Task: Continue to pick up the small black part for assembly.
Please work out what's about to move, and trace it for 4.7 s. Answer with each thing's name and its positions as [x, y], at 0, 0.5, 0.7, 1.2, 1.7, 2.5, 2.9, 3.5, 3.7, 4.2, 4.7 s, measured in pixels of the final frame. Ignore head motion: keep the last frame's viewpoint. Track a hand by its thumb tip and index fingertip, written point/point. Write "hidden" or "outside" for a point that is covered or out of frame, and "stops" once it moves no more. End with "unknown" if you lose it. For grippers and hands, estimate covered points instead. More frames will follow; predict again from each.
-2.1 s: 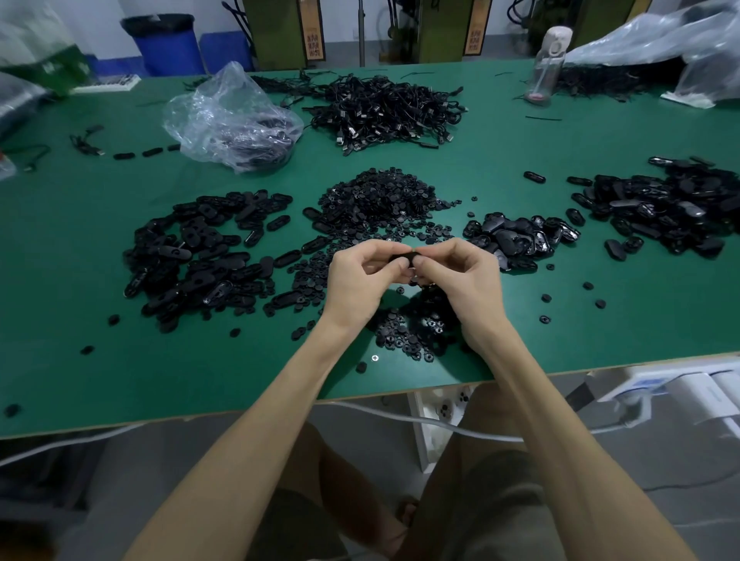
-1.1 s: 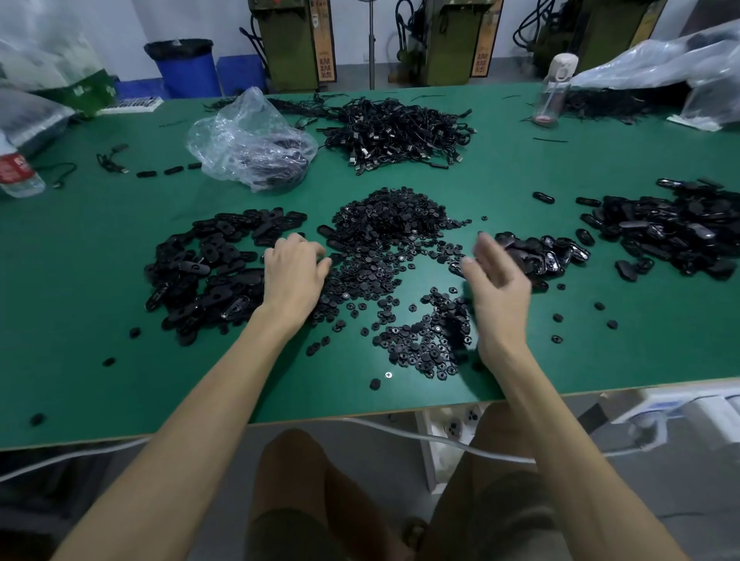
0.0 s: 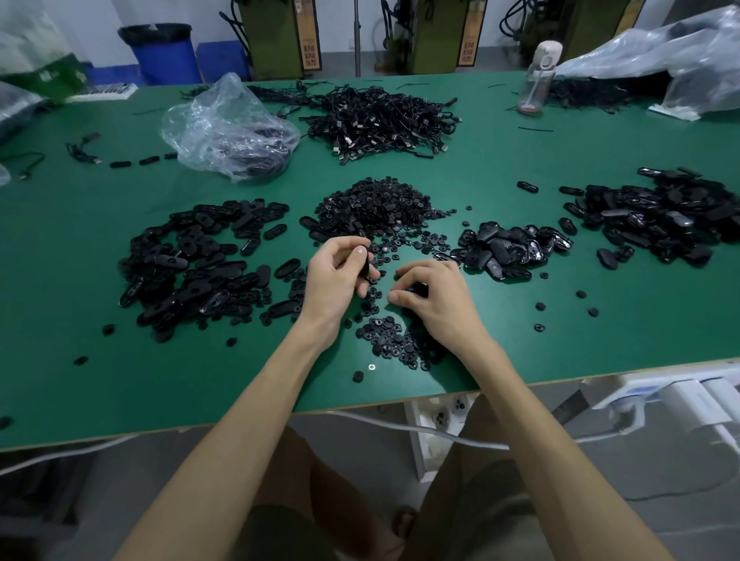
black oval plastic shell: [363, 266] [368, 261] [370, 260] [376, 255] [386, 255] [394, 258] [402, 257] [399, 268] [399, 271] [392, 265] [386, 260]
left hand: [359, 252]/[367, 248] [376, 250]/[381, 247] [388, 257]/[383, 256] [369, 258]/[385, 246] [384, 259]/[383, 252] [382, 266]/[393, 251] [394, 273]/[396, 252] [391, 270]/[394, 251] [395, 277]/[396, 255] [394, 267]/[396, 255] [376, 261]/[378, 251]
right hand: [386, 293]/[393, 292] [408, 261]/[412, 277] [403, 267]/[408, 271] [410, 262]/[411, 272] [408, 268]/[409, 265] [406, 270]/[409, 267] [407, 269]/[408, 268] [409, 265]/[409, 263] [407, 266]/[408, 264] [403, 274]/[402, 270] [412, 265]/[412, 264]

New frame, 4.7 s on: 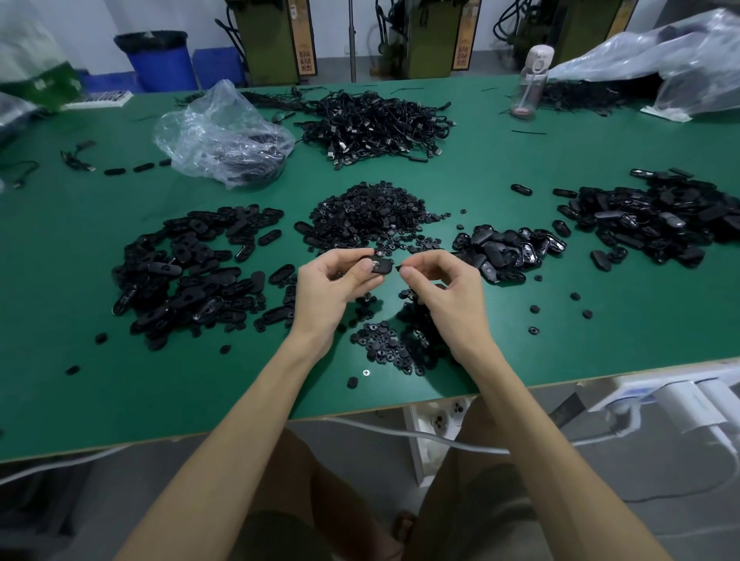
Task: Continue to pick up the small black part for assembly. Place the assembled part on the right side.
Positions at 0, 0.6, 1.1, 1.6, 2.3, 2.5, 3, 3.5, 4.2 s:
black oval plastic shell: [379, 265] [389, 272] [398, 269] [394, 272] [382, 275] [384, 275] [413, 255] [480, 240] hidden
left hand: [370, 265]/[371, 256] [383, 268]/[384, 261] [390, 277]/[389, 263] [388, 278]/[386, 269] [383, 285]/[387, 272] [385, 282]/[386, 273] [375, 257]/[382, 240] [246, 278]/[242, 273] [318, 250]/[329, 262]
right hand: [406, 270]/[406, 269] [400, 273]/[400, 272] [399, 274]/[409, 266] [394, 277]/[402, 277] [393, 284]/[393, 281] [397, 280]/[397, 279] [424, 259]/[424, 259] [481, 253]/[477, 252] [430, 264]/[438, 242]

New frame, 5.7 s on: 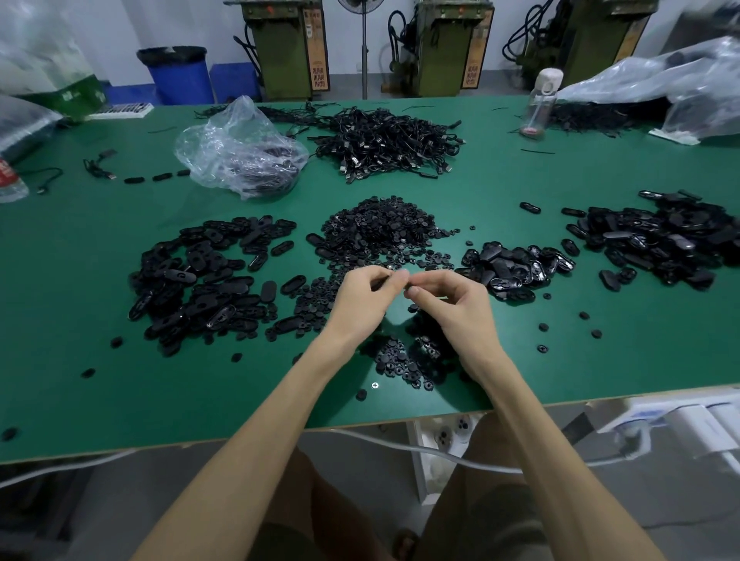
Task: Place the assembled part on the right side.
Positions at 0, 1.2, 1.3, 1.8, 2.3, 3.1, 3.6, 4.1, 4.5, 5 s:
black oval plastic shell: [380, 282] [396, 275] [392, 271] [399, 270] [408, 269] [404, 277] [411, 275] [409, 281] [400, 274] [397, 287]
small black round button: [408, 287] [423, 276] [418, 279] [414, 280] [415, 279] hidden hidden hidden hidden hidden
left hand: [401, 268]/[407, 285] [384, 275]/[401, 267] [380, 277]/[395, 270] [391, 278]/[401, 273] [400, 281]/[403, 270] [389, 274]/[408, 276] [401, 277]/[411, 270] [409, 289]/[414, 279] [398, 280]/[399, 278] [400, 294]/[404, 288]
right hand: [411, 289]/[409, 282] [426, 281]/[426, 278] [422, 283]/[424, 279] [417, 286]/[421, 282] [417, 284]/[420, 282] [417, 285]/[416, 284] [419, 283]/[417, 282] [422, 285]/[421, 286] [418, 285]/[411, 269] [409, 291]/[413, 288]

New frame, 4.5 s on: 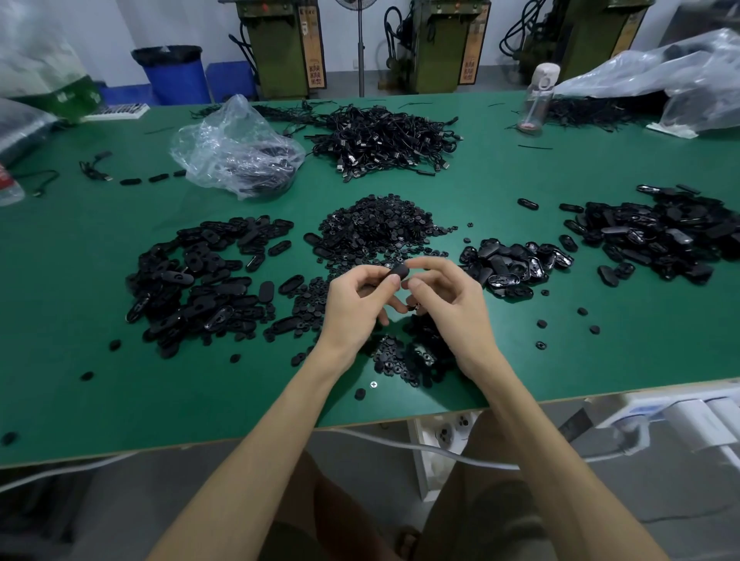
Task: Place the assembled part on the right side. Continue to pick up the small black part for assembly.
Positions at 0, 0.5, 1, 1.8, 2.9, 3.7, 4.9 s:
black oval plastic shell: [266, 291] [266, 291] [266, 291] hidden hidden hidden [359, 294]
left hand: [396, 279]/[397, 277] [398, 293]/[402, 286] [403, 289]/[405, 285] [286, 272]/[285, 263] [279, 281]/[284, 277] [362, 295]/[377, 297] [389, 288]/[391, 290]
right hand: [415, 284]/[408, 267] [407, 290]/[411, 287] [413, 282]/[417, 283] [482, 270]/[490, 255] [437, 273]/[445, 254] [400, 296]/[401, 286] [396, 292]/[397, 289]

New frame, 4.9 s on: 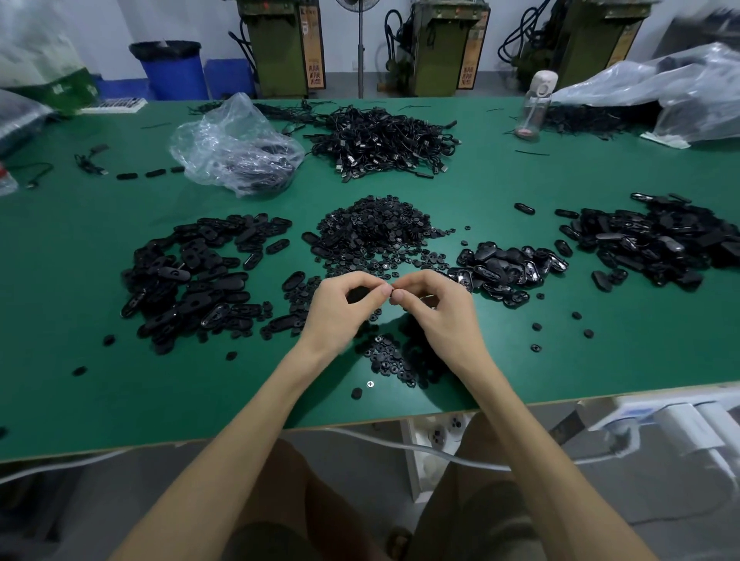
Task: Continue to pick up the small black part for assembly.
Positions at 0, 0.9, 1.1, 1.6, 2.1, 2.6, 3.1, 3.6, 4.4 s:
black oval plastic shell: [357, 294] [367, 281] [333, 258] hidden hidden hidden hidden hidden hidden
black oval plastic shell: hidden hidden hidden hidden hidden [299, 276] [388, 279] [384, 274] hidden
left hand: [387, 288]/[389, 290] [370, 290]/[373, 266] [338, 265]/[346, 238] [227, 256]/[235, 248] [245, 281]/[235, 281] [303, 265]/[299, 260] [385, 291]/[387, 274] [381, 284]/[380, 263] [266, 276]/[264, 262]
right hand: [394, 292]/[395, 290] [407, 282]/[407, 282] [406, 283]/[407, 284] [404, 282]/[404, 284] [406, 282]/[405, 285] [406, 286]/[405, 282] [411, 287]/[414, 273] [407, 286]/[407, 283] [404, 288]/[404, 284]

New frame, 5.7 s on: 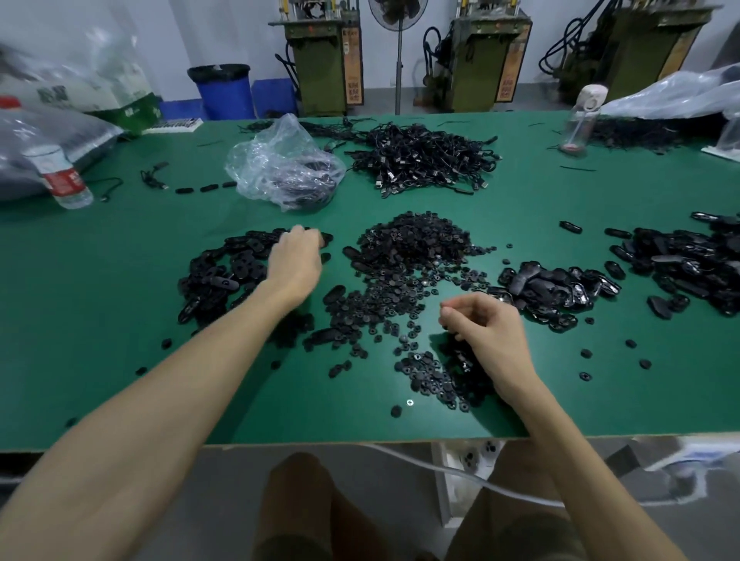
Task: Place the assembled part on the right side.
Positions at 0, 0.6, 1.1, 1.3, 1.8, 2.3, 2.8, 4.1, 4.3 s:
black oval plastic shell: hidden hidden [349, 257] [361, 261] [393, 273] [427, 286] [443, 289] [448, 292] [449, 291]
left hand: [304, 249]/[314, 242] [301, 262]/[298, 263] [349, 251]/[357, 246] [411, 267]/[411, 266] [419, 270]/[428, 276] [418, 282]/[426, 280] [437, 292]/[437, 290] [445, 304]/[447, 292] [447, 304]/[446, 294]
right hand: [441, 311]/[442, 308] [444, 310]/[443, 308] [446, 308]/[445, 305] [446, 308]/[446, 303] [442, 310]/[444, 303] [447, 306]/[449, 303] [449, 304]/[454, 300] [461, 301]/[457, 297] [461, 301]/[458, 296]

